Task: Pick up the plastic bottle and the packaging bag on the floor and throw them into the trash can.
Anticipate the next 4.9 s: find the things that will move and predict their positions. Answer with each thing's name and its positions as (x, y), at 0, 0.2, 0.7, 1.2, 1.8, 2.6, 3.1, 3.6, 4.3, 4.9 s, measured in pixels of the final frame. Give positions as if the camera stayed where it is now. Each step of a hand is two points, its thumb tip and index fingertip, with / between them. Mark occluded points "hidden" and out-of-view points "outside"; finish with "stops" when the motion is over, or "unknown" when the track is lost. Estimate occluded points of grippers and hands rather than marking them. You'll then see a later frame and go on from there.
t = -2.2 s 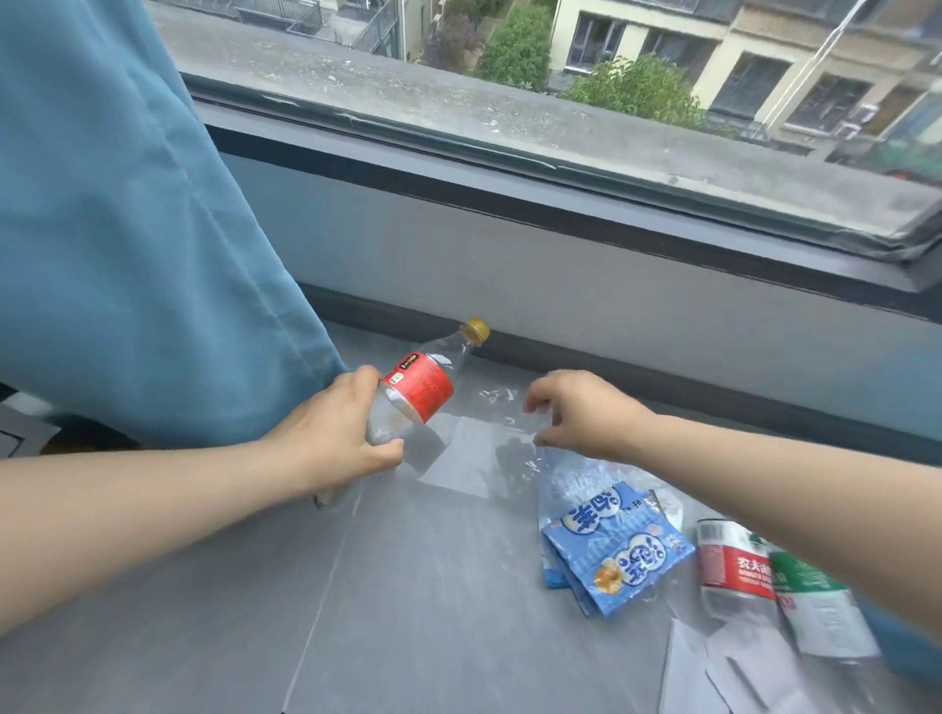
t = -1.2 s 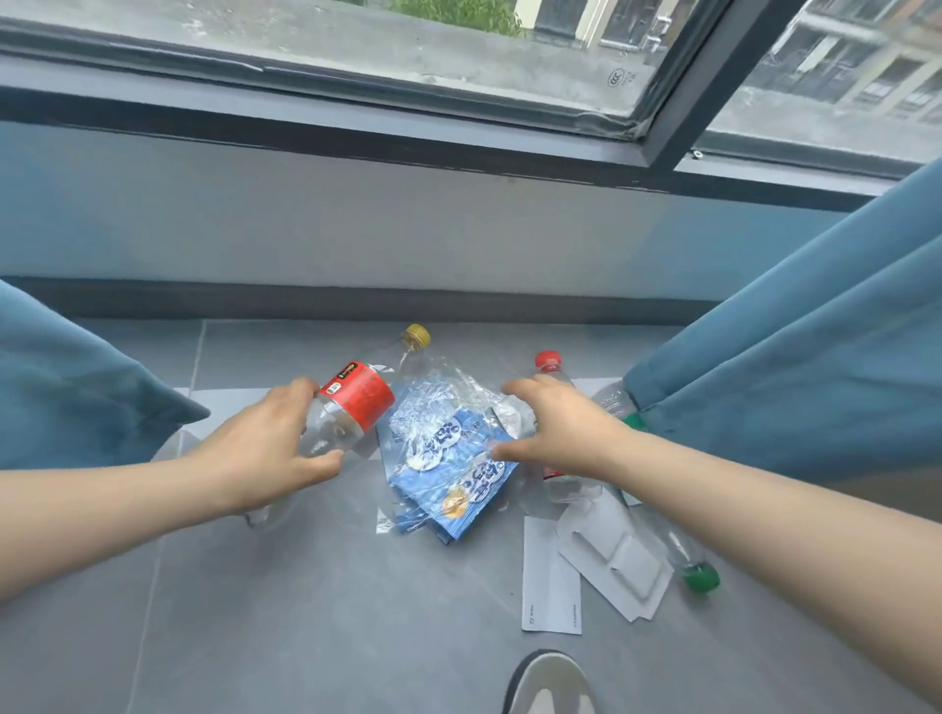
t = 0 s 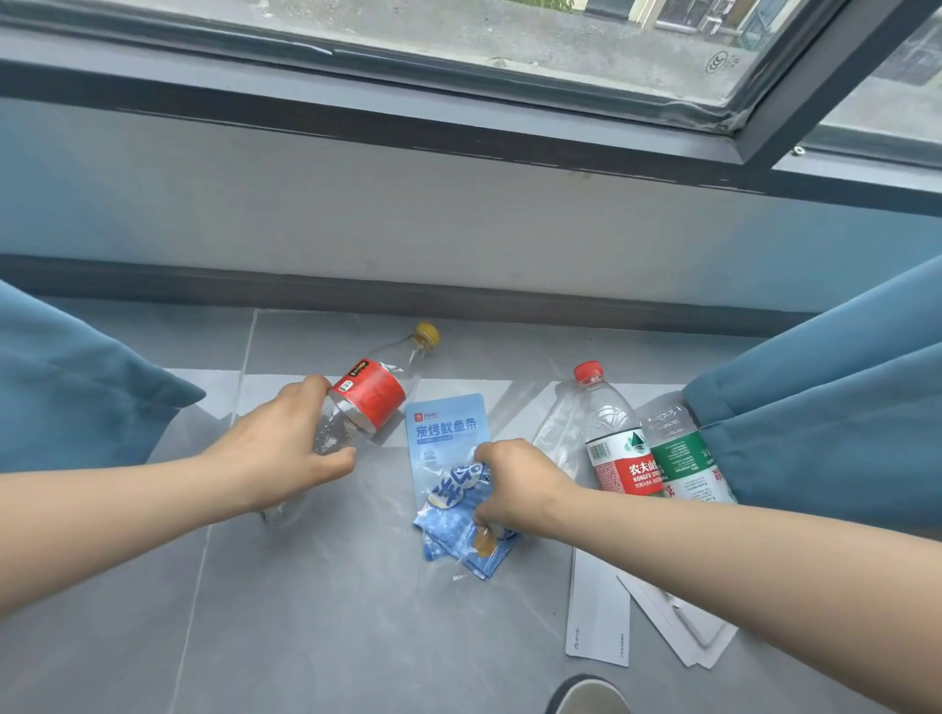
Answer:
clear bottle with yellow cap and red label: (353, 412) (355, 413) (311, 419) (320, 424) (332, 409) outside hidden hidden hidden hidden
blue and clear plastic packaging bags: (464, 504) (469, 496) (431, 496) (427, 498) (488, 432) hidden hidden hidden hidden hidden
left hand: (352, 444)/(337, 392) (355, 445)/(339, 392) (312, 451)/(290, 408) (319, 450)/(301, 405) (338, 447)/(306, 411) (765, 2)/outside unknown
right hand: (489, 507)/(489, 479) (496, 497)/(503, 472) (457, 511)/(416, 387) (455, 513)/(441, 434) (505, 425)/(523, 427) outside unknown

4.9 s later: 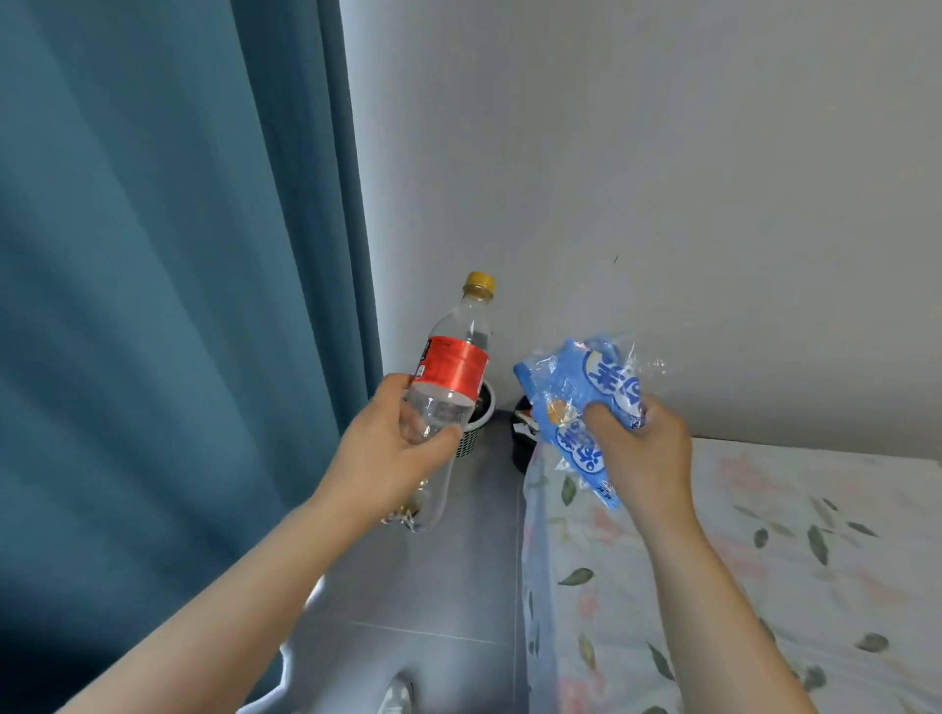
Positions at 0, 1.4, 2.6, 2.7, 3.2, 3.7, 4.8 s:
clear bottle with yellow cap and red label: (442, 400) (531, 262) (535, 358) (534, 367) (536, 395) (536, 382) (527, 382)
blue and clear plastic packaging bags: (581, 412) (604, 277) (576, 368) (574, 374) (573, 394) (563, 397) (555, 416)
left hand: (458, 423)/(435, 386) (537, 266)/(529, 257) (539, 360)/(527, 357) (539, 369)/(527, 368) (537, 397)/(529, 394) (535, 386)/(532, 381) (526, 386)/(524, 381)
right hand: (596, 413)/(623, 433) (607, 271)/(610, 274) (581, 373)/(584, 374) (580, 380)/(582, 378) (578, 403)/(578, 399) (567, 401)/(570, 402) (544, 425)/(550, 426)

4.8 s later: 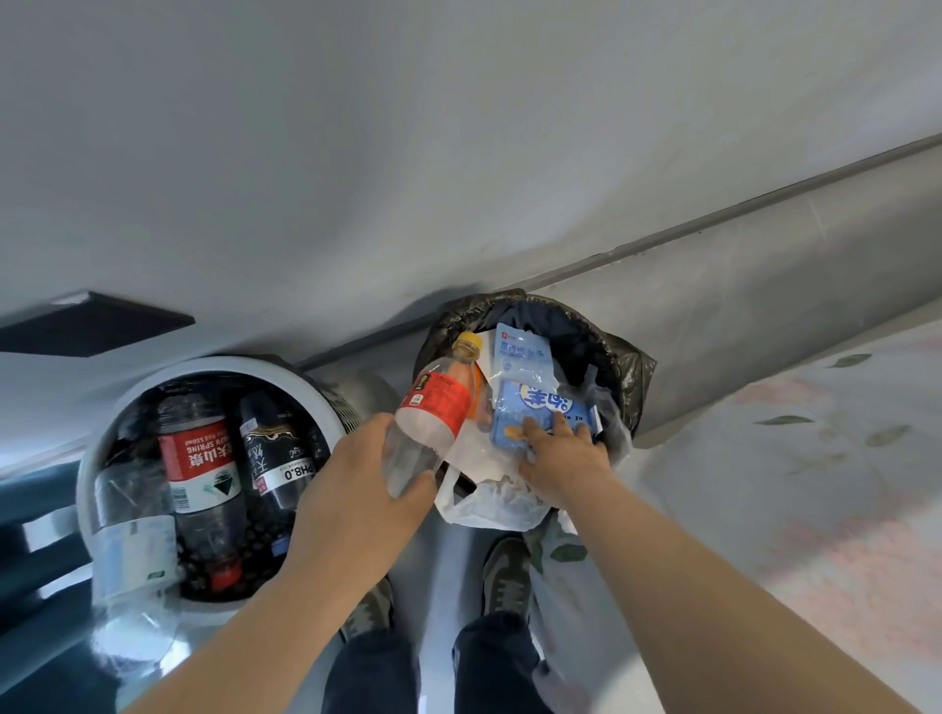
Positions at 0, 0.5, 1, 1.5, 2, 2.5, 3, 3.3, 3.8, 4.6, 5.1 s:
clear bottle with yellow cap and red label: (422, 430) (386, 441) (382, 436) (373, 421) (311, 480) (56, 637) (145, 552) (166, 540) (189, 503) (139, 556) (139, 556)
blue and clear plastic packaging bags: (536, 397) (535, 386) (512, 357) (531, 368) (534, 354) stops
left hand: (427, 463)/(410, 424) (392, 484)/(373, 436) (388, 478)/(362, 429) (379, 462)/(356, 410) (320, 533)/(293, 478) (92, 692)/(56, 640) (171, 593)/(132, 551) (201, 586)/(171, 557) (220, 547)/(184, 523) outside unknown
right hand: (519, 448)/(527, 412) (512, 556)/(490, 447) (516, 418)/(514, 333) (506, 432)/(493, 381) (485, 482)/(494, 418) (316, 578)/(330, 494) (275, 593)/(286, 526) (278, 572)/(296, 505) (277, 552)/(298, 490) (98, 670)/(135, 538) unknown

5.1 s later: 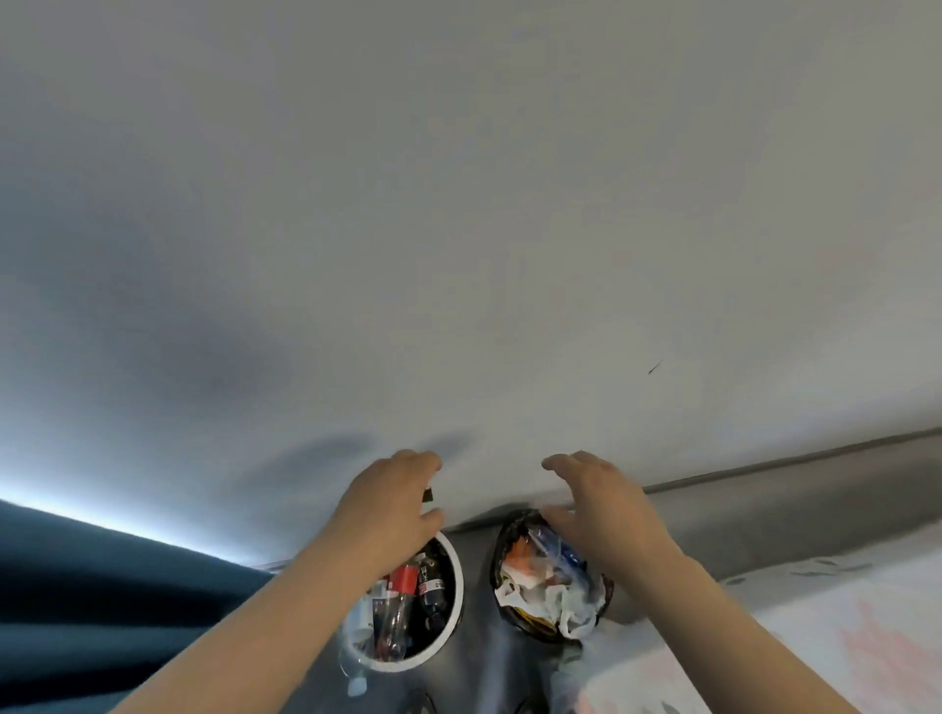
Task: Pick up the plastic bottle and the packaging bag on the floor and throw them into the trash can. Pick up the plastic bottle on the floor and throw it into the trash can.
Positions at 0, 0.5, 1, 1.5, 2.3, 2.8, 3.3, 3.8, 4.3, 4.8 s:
left hand: (448, 500)/(448, 457) (773, 230)/(781, 138) unknown
right hand: (544, 496)/(538, 447) outside unknown

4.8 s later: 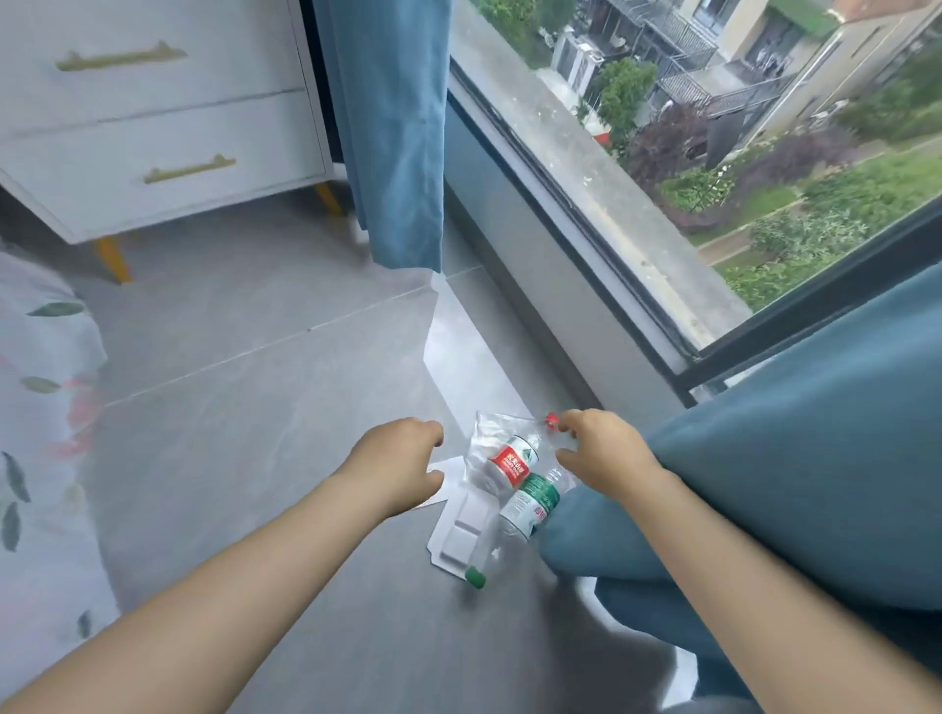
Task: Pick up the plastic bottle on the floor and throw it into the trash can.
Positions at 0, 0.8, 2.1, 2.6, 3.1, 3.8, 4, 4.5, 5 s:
water bottle with red cap and red-white label: (517, 458) (517, 458) (473, 454) (454, 458) (456, 465) (447, 484) (445, 490) (446, 492) (439, 444)
water bottle with green cap and green-white label: (520, 518) (520, 518) (520, 518) (519, 535) (529, 520) (540, 515) (539, 523) (523, 533) (545, 452)
left hand: (438, 462)/(440, 434) (493, 481)/(490, 458) (468, 481)/(452, 453) (446, 485)/(429, 464) (449, 487)/(433, 470) (441, 522)/(424, 486) (439, 530)/(421, 488) (453, 508)/(433, 479) (464, 452)/(426, 429)
right hand: (560, 445)/(558, 422) (625, 497)/(629, 475) (547, 505)/(562, 476) (508, 501)/(558, 465) (514, 490)/(535, 483) (521, 487)/(539, 481) (516, 498)/(539, 489) (504, 562)/(537, 531) (526, 458)/(549, 454)

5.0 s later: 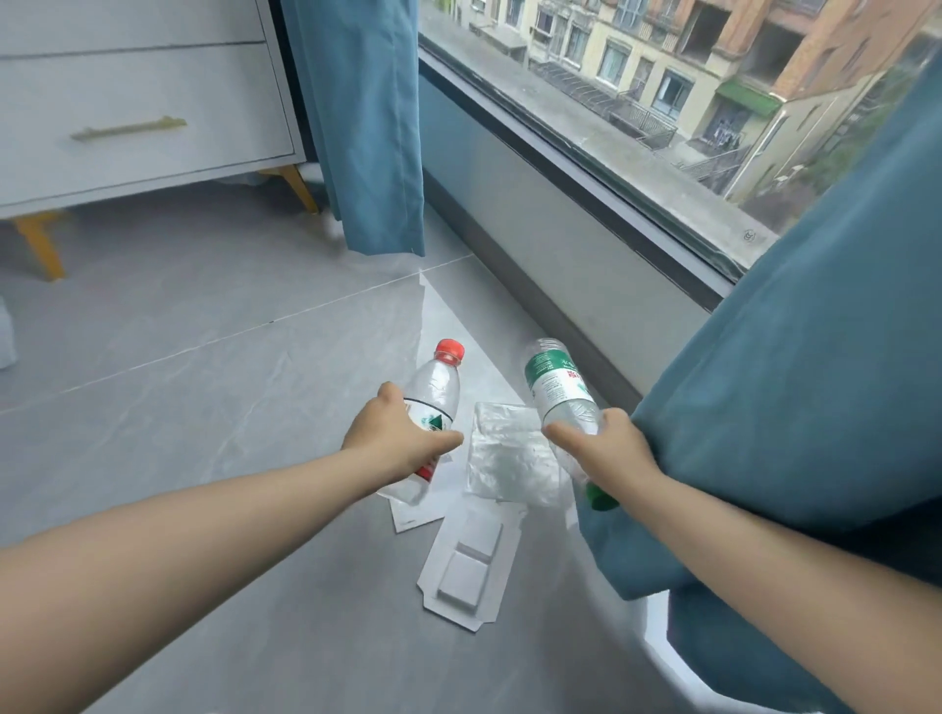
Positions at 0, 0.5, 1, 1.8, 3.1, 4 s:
water bottle with red cap and red-white label: (424, 423) outside hidden hidden hidden hidden
water bottle with green cap and green-white label: (570, 415) outside hidden hidden hidden hidden
left hand: (458, 429)/(406, 404) outside unknown
right hand: (544, 428)/(574, 431) outside unknown

